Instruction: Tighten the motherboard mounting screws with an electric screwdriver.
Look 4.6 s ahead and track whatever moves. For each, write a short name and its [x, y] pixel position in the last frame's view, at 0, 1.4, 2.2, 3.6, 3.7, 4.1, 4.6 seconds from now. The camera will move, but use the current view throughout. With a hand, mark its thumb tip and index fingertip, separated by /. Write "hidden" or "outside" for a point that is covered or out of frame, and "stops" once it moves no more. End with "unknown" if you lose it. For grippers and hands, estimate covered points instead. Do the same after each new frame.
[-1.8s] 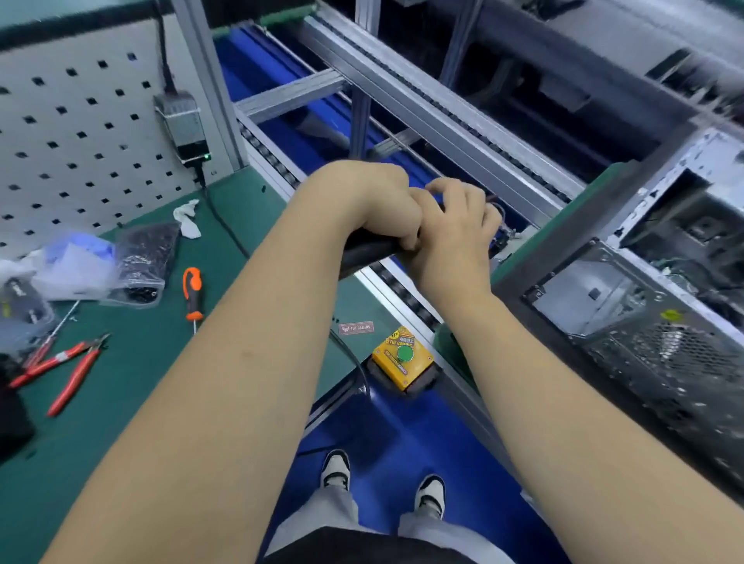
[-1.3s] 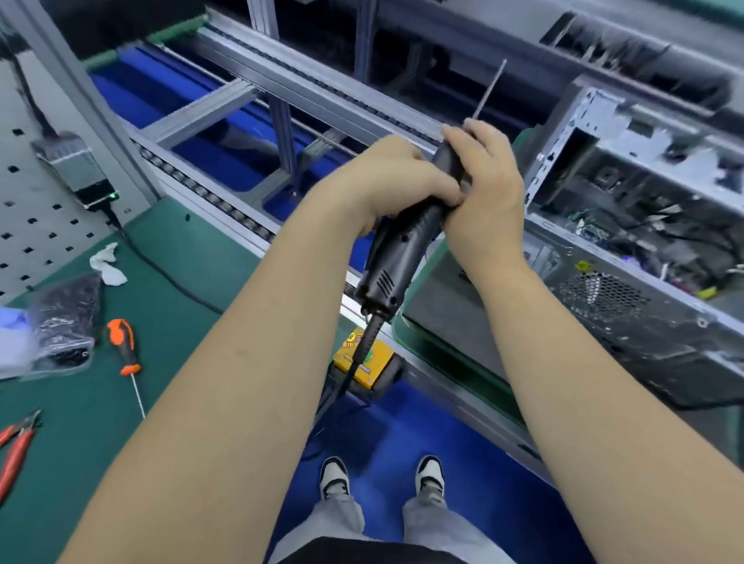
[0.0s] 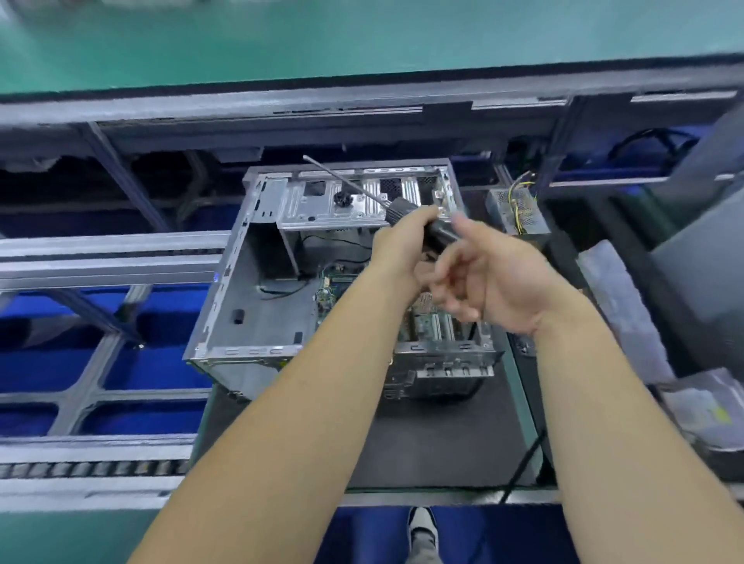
black corded electric screwdriver: [435, 230] [379, 145] [371, 144] [310, 148] [309, 147] [319, 146] [314, 152]
left hand: [445, 217]/[434, 228] [365, 312]/[328, 317] [375, 309]/[338, 330] [391, 314]/[358, 318] [387, 309]/[386, 297] [415, 327]/[398, 282] [404, 344]/[406, 292]
right hand: [447, 216]/[436, 281] [346, 111]/[369, 138] [337, 125]/[358, 144] [265, 155]/[293, 170] [265, 157]/[291, 168] [274, 154]/[293, 157] [265, 164]/[293, 181]

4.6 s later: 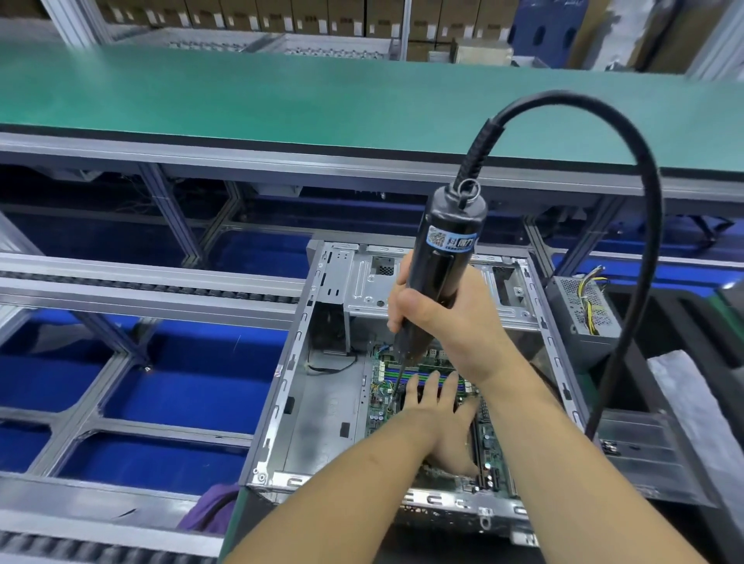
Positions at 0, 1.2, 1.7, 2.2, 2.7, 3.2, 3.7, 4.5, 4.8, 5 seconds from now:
black corded electric screwdriver: [437, 274] [451, 265] [423, 269] [426, 268] [419, 267] [431, 264] [423, 264] [426, 258] [403, 258] [401, 259]
left hand: [472, 464]/[472, 394] [452, 467]/[455, 381] [475, 448]/[464, 386] [476, 437]/[459, 381] [475, 437]/[460, 385] [477, 451]/[459, 381] [477, 454]/[457, 383] stops
right hand: [388, 290]/[398, 293] [413, 287]/[410, 270] [379, 290]/[391, 296] [382, 288]/[393, 299] [379, 283]/[385, 306] [385, 269]/[396, 293] [378, 276]/[390, 295] [384, 250]/[391, 282] [363, 272]/[376, 297] [354, 276]/[373, 294]

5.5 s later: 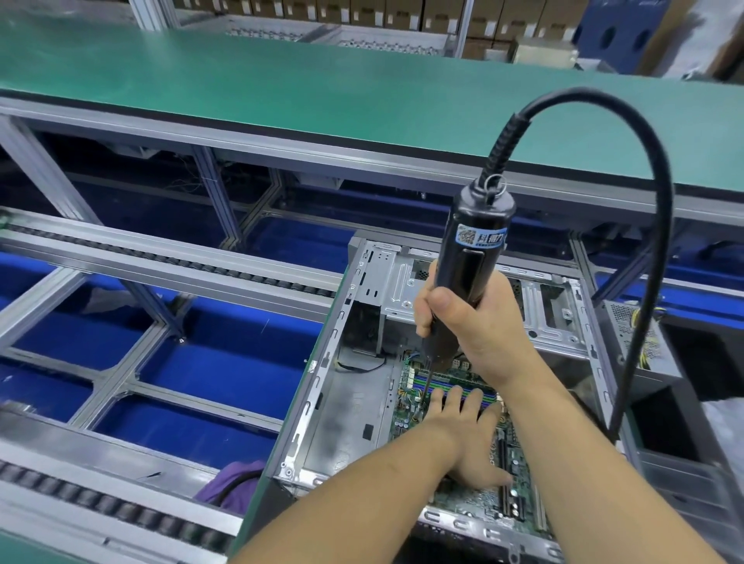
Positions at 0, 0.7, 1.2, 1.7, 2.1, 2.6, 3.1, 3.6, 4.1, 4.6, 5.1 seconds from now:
black corded electric screwdriver: [464, 276] [565, 252] [663, 306] [638, 318] [632, 317] [565, 320] [616, 308] [590, 312] [619, 317] [616, 311] [663, 324]
left hand: [505, 475]/[492, 400] [501, 475]/[492, 393] [509, 468]/[473, 394] [505, 473]/[472, 396] [504, 472]/[472, 394] [503, 473]/[472, 395] [505, 473]/[473, 392] [504, 471]/[471, 393] [505, 469]/[472, 395] [505, 469]/[473, 393] [479, 491]/[474, 397]
right hand: [420, 287]/[423, 306] [493, 253]/[495, 270] [619, 293]/[596, 308] [600, 302]/[576, 329] [596, 304]/[572, 325] [523, 332]/[523, 335] [573, 301]/[565, 314] [546, 311]/[539, 332] [575, 317]/[559, 329] [576, 309]/[560, 328] [609, 315]/[597, 328]

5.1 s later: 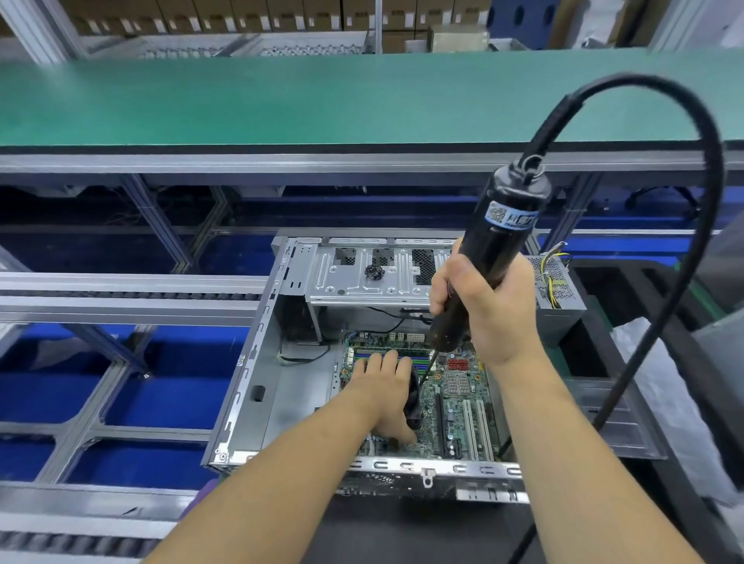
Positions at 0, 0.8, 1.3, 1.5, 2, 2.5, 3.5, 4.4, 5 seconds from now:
black corded electric screwdriver: [485, 257] [485, 280] [465, 292] [490, 289] [459, 302] [484, 301] [497, 300] [491, 297] [497, 264]
left hand: [417, 442]/[407, 362] [414, 435]/[407, 362] [415, 435]/[403, 372] [415, 435]/[406, 367] [422, 438]/[405, 364] [423, 438]/[405, 369] [422, 438]/[406, 369] [423, 437]/[405, 368] [392, 371]/[387, 366]
right hand: [441, 258]/[447, 271] [443, 279]/[450, 296] [417, 305]/[427, 313] [441, 287]/[447, 315] [418, 307]/[424, 317] [446, 297]/[440, 313] [459, 292]/[449, 321] [438, 303]/[444, 314] [454, 253]/[453, 268]

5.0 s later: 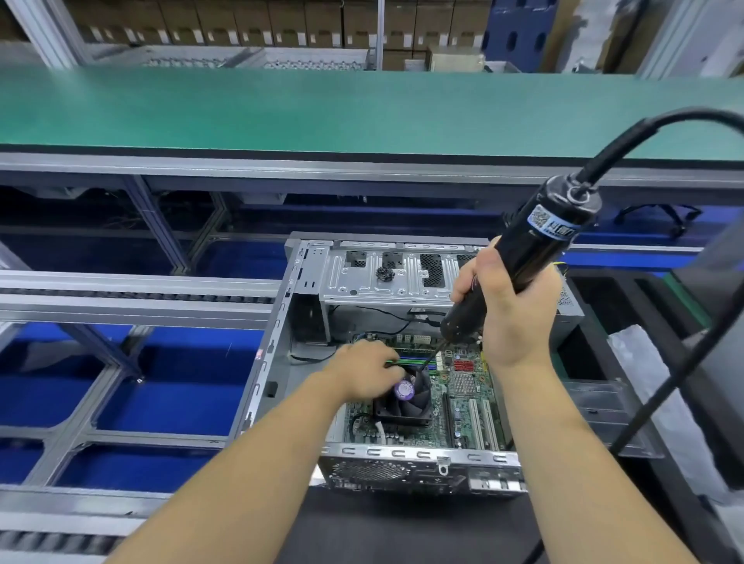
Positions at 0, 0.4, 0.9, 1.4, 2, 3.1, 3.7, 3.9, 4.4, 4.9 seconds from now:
black corded electric screwdriver: [516, 261] [443, 261] [418, 269] [414, 270] [434, 261] [440, 246] [459, 220] [430, 236] [408, 242] [417, 241]
left hand: [403, 370]/[396, 365] [326, 377]/[330, 388] [353, 410]/[344, 423] [348, 454]/[329, 445] [355, 450]/[334, 437] [389, 397]/[360, 403] [464, 415]/[455, 372] [444, 411]/[446, 364] [436, 419]/[444, 367] [445, 419]/[446, 371]
right hand: [479, 249]/[472, 265] [401, 254]/[412, 268] [386, 256]/[382, 274] [378, 257]/[377, 292] [401, 249]/[391, 275] [407, 232]/[401, 251] [432, 196]/[426, 221] [401, 220]/[394, 245] [381, 228]/[373, 254] [389, 230]/[384, 253]

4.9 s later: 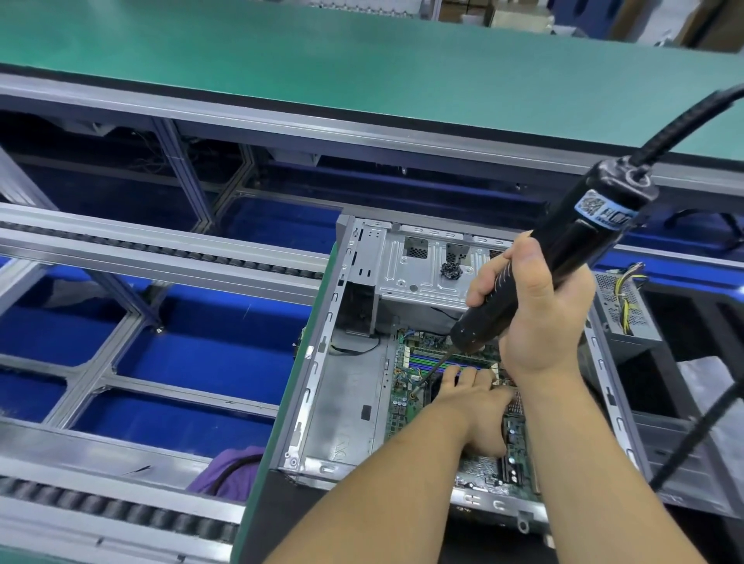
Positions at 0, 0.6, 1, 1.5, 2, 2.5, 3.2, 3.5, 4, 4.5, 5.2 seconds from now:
black corded electric screwdriver: [552, 256] [567, 250] [547, 254] [539, 248] [530, 246] [521, 233] [523, 233] [511, 235] [487, 229] [500, 232] [502, 239]
left hand: [501, 442]/[503, 385] [496, 445]/[506, 395] [499, 443]/[507, 389] [500, 436]/[491, 372] [499, 431]/[478, 364] [491, 439]/[472, 379] [494, 439]/[470, 370] [489, 435]/[482, 371] [490, 437]/[477, 377] stops
right hand: [513, 235]/[499, 264] [531, 225]/[515, 256] [511, 234]/[476, 261] [501, 235]/[477, 258] [490, 235]/[476, 260] [492, 229]/[455, 259] [506, 218]/[462, 256] [483, 222]/[442, 257] [464, 217]/[433, 256] [478, 221]/[446, 255] [477, 233]/[442, 261]

